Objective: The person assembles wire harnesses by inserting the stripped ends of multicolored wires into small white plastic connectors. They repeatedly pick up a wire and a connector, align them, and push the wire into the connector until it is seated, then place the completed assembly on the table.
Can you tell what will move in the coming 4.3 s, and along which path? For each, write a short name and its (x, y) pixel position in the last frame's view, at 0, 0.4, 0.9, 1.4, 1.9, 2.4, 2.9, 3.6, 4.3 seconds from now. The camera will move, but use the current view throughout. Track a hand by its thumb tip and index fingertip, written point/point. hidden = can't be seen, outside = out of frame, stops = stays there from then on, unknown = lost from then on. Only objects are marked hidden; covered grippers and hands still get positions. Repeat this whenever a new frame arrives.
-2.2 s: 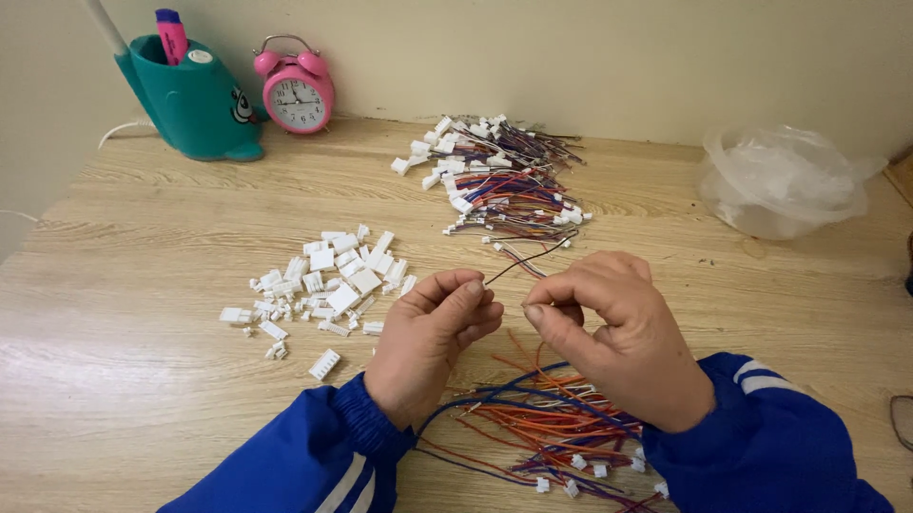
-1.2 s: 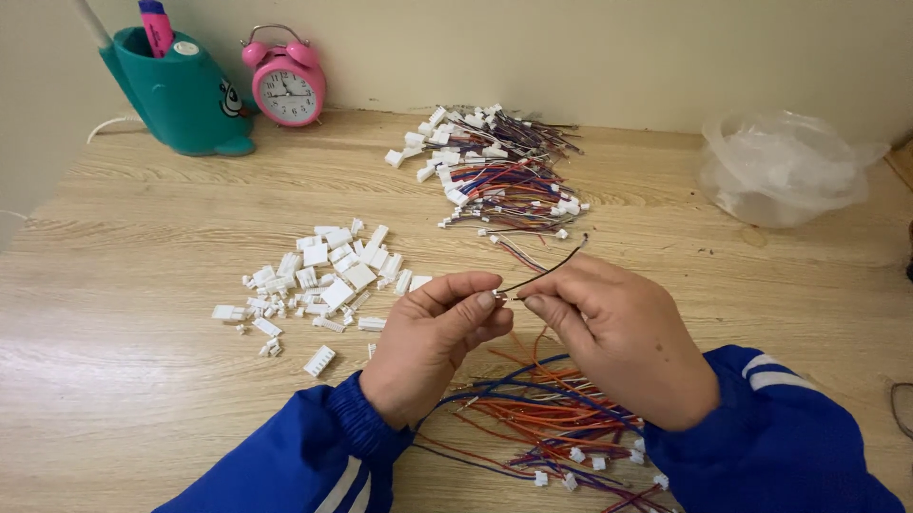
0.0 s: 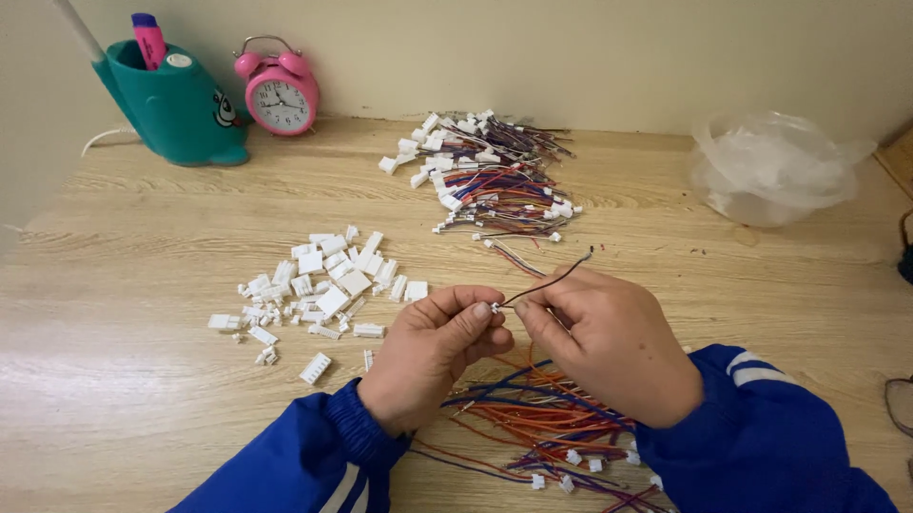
small white connector: (495, 308) (497, 311) (497, 313) (500, 314) (499, 317) (498, 315) (471, 287) (473, 237) (460, 266)
short black wire: (549, 282) (546, 283) (550, 286) (551, 282) (547, 280) (539, 280) (513, 267) (505, 232) (494, 257)
short black wire: (511, 306) (512, 311) (513, 313) (514, 314) (510, 317) (507, 300) (504, 287) (501, 279) (499, 272)
left hand: (486, 312)/(498, 299) (488, 315)/(498, 305) (490, 315)/(500, 309) (491, 317)/(499, 306) (492, 319)/(504, 314) (491, 316)/(500, 312) (466, 288)/(474, 284) (474, 251)/(475, 227) (416, 305)/(422, 271)
right hand: (526, 305)/(538, 321) (529, 310)/(533, 325) (532, 308)/(545, 331) (527, 315)/(532, 327) (523, 314)/(526, 328) (517, 311)/(523, 326) (518, 282)/(516, 274) (590, 282)/(588, 279) (586, 332)/(601, 331)

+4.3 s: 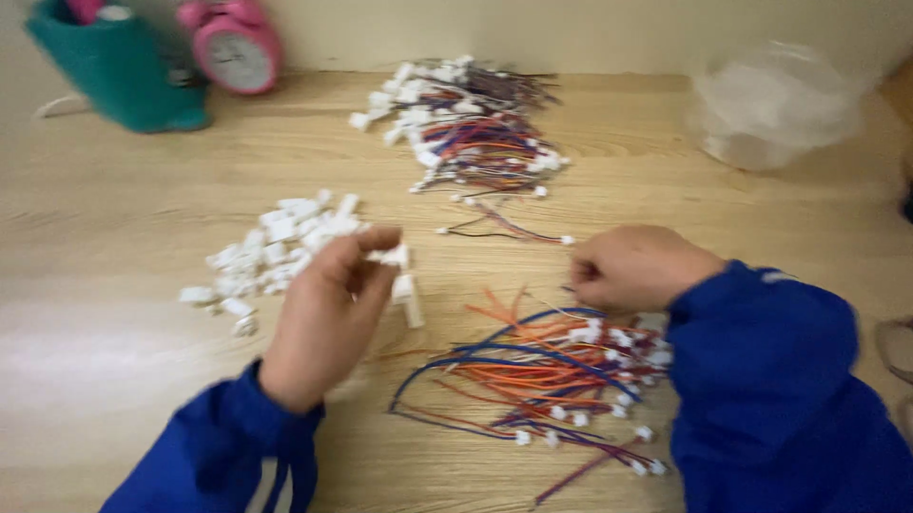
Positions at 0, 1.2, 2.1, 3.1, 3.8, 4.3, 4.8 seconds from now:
blue and red wire pair with white plug: hidden (614, 231) (608, 236) (600, 238) (589, 244) (581, 248) (575, 250)
left hand: (389, 272)/(394, 235) (339, 298)/(343, 285) (293, 300)/(301, 292) (256, 268)/(272, 262) (294, 295)/(307, 289) (319, 293)/(308, 294) (323, 283)/(312, 281)
right hand: (574, 290)/(589, 288) (600, 244)/(597, 227) (596, 236)/(584, 223) (592, 245)/(583, 231) (582, 249)/(574, 240) (573, 248)/(564, 245) (577, 246)/(563, 241)

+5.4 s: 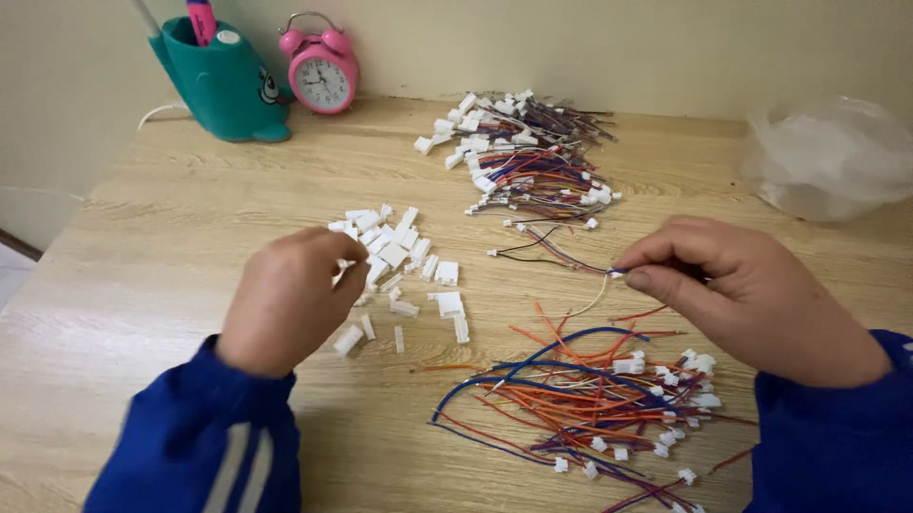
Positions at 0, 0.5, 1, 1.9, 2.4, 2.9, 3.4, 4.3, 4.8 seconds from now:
blue and red wire pair with white plug: (635, 279) (575, 302) (580, 298) (590, 300) (594, 303) stops
small white connector: (342, 265) (531, 290) (530, 294) (534, 299) stops
left hand: (359, 265)/(360, 263) (521, 294)/(533, 277) (520, 294)/(535, 290) (520, 297)/(536, 298) (521, 297)/(537, 298) (523, 298)/(538, 301) stops
right hand: (636, 277)/(620, 273) (576, 306)/(571, 304) (570, 299)/(569, 300) (572, 301)/(574, 302) (574, 296)/(577, 309) (574, 304)/(581, 316) (563, 303)/(566, 305) (568, 304)/(567, 311) (564, 305)/(565, 301)

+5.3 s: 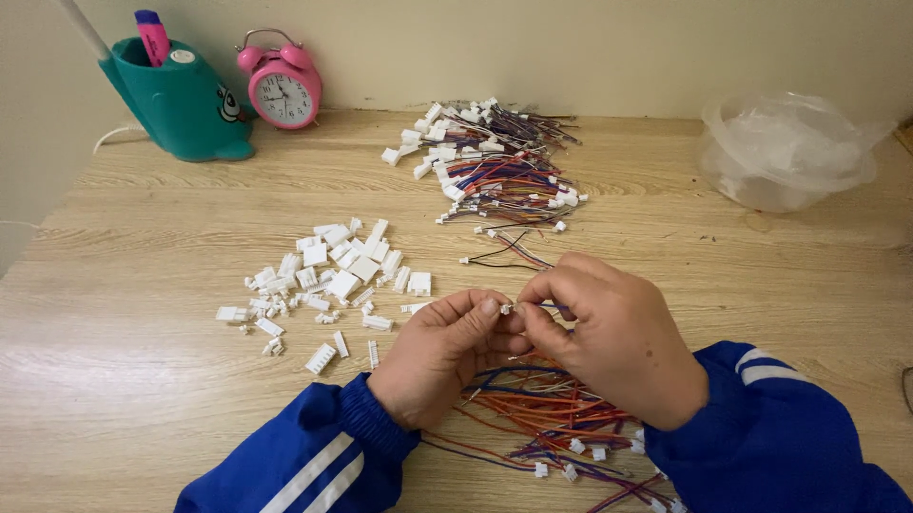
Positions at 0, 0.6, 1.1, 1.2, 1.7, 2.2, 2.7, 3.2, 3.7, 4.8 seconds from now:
blue and red wire pair with white plug: (556, 309) (551, 313) (549, 319) (550, 320) (549, 314) (528, 303) (525, 298) (525, 289) (525, 288) (529, 280)
small white connector: (506, 308) (505, 310) (506, 312) (506, 312) (506, 309) (493, 297) (493, 295) (497, 298) stops
left hand: (495, 308)/(507, 311) (493, 308)/(507, 310) (498, 309)/(508, 316) (496, 309)/(508, 318) (493, 307)/(506, 315) (483, 296)/(496, 306) (482, 294)/(491, 304) (485, 296)/(496, 306) (486, 298)/(494, 306) (491, 300)/(500, 308)
right hand: (525, 305)/(531, 310) (524, 308)/(530, 312) (523, 313)/(530, 314) (524, 312)/(531, 314) (517, 314)/(522, 311) (531, 341)/(509, 328) (526, 316)/(508, 311) (518, 298)/(524, 305) (519, 298)/(524, 307) (515, 291)/(523, 307)

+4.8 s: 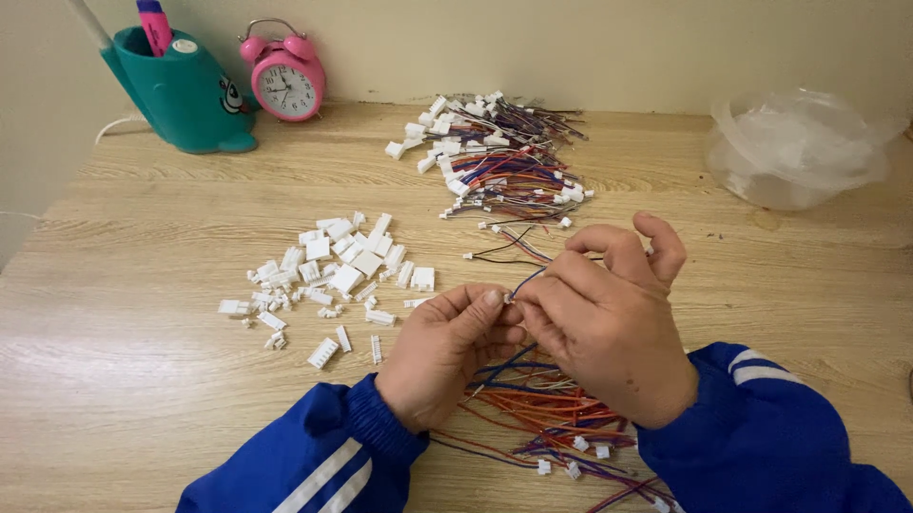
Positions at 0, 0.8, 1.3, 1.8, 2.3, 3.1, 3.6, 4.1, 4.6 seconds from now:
blue and red wire pair with white plug: (535, 276) (534, 247) (558, 247) stops
small white connector: (508, 296) (489, 265) (508, 241) stops
thin white wire: hidden (568, 298) (568, 298) (568, 298) (566, 300) (525, 315) (520, 323) (552, 300) (552, 300)
left hand: (497, 297)/(506, 305) (450, 256)/(448, 243) (516, 344)/(511, 336) (554, 376)/(543, 333) (553, 389)/(530, 368) (486, 329)/(488, 308) (501, 329)/(499, 322) (491, 310)/(484, 316) (492, 314)/(486, 314)
right hand: (522, 287)/(529, 304) (570, 240)/(556, 231) (626, 302)/(614, 292) (593, 283)/(582, 265) (569, 288)/(565, 283) (541, 322)/(558, 311) (535, 321)/(550, 315) (597, 235)/(594, 233) (592, 266)/(594, 253)

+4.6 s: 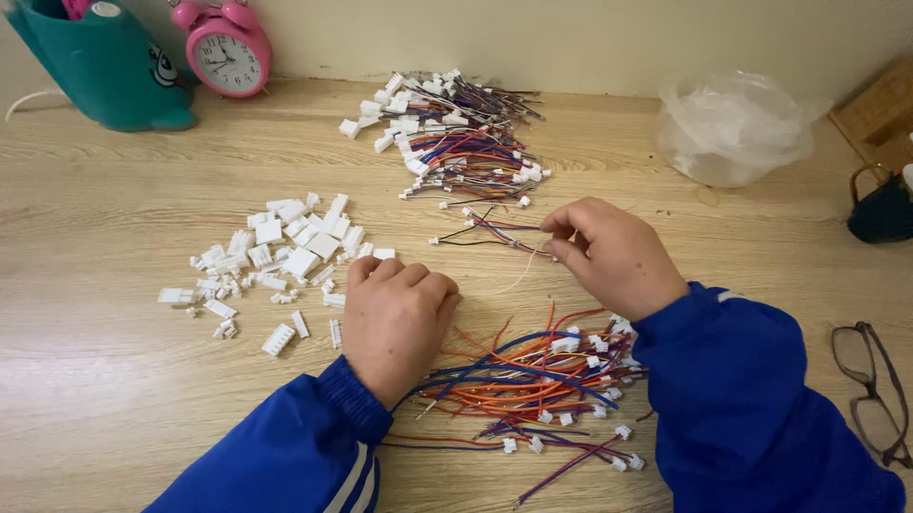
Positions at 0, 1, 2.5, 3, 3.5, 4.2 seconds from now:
thin white wire: (519, 278) hidden (517, 285) (517, 292) (508, 295) (514, 301)
small white connector: hidden hidden (465, 277) (472, 294) (475, 298) (481, 304)
left hand: (454, 295)/(448, 296) (451, 299)/(442, 275) (454, 285)/(458, 271) (463, 299)/(468, 289) (466, 303)/(471, 291) (470, 311)/(473, 296)
right hand: (551, 244)/(552, 232) (504, 297)/(501, 295) (508, 288)/(513, 295) (503, 290)/(504, 295) (494, 292)/(497, 293) (501, 290)/(506, 299)

